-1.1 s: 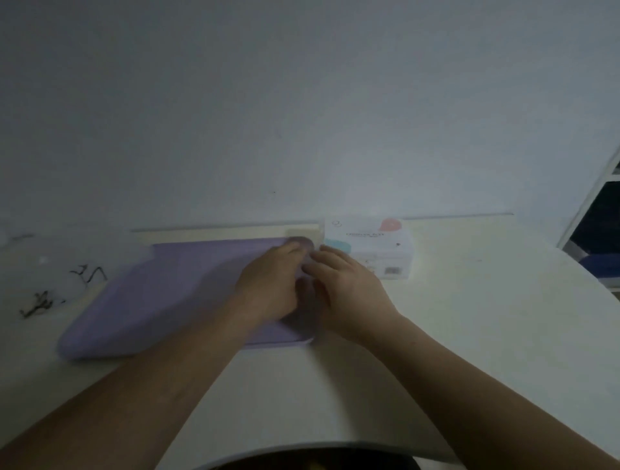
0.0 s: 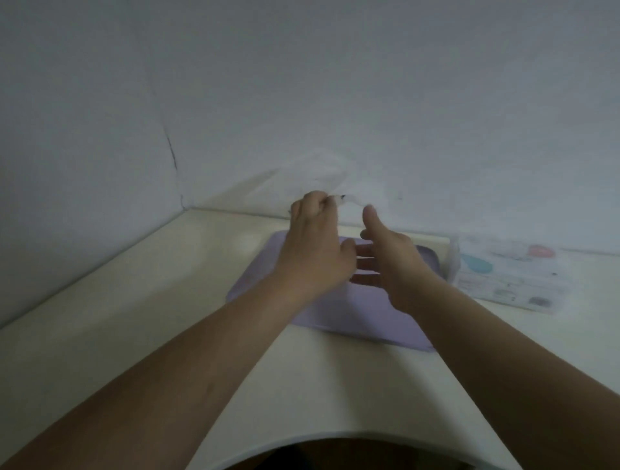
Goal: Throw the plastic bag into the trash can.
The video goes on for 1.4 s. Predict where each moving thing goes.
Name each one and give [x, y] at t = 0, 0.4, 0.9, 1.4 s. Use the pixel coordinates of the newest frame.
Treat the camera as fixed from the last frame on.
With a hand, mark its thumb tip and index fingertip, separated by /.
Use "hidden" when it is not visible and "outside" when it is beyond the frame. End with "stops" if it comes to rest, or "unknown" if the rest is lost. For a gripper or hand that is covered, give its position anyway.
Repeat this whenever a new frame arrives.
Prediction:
translucent white plastic bag: [315, 184] outside outside outside
left hand: [346, 240]/[335, 206] [562, 274]/[583, 230] outside outside
right hand: [364, 210]/[355, 237] [600, 200]/[572, 211] outside outside

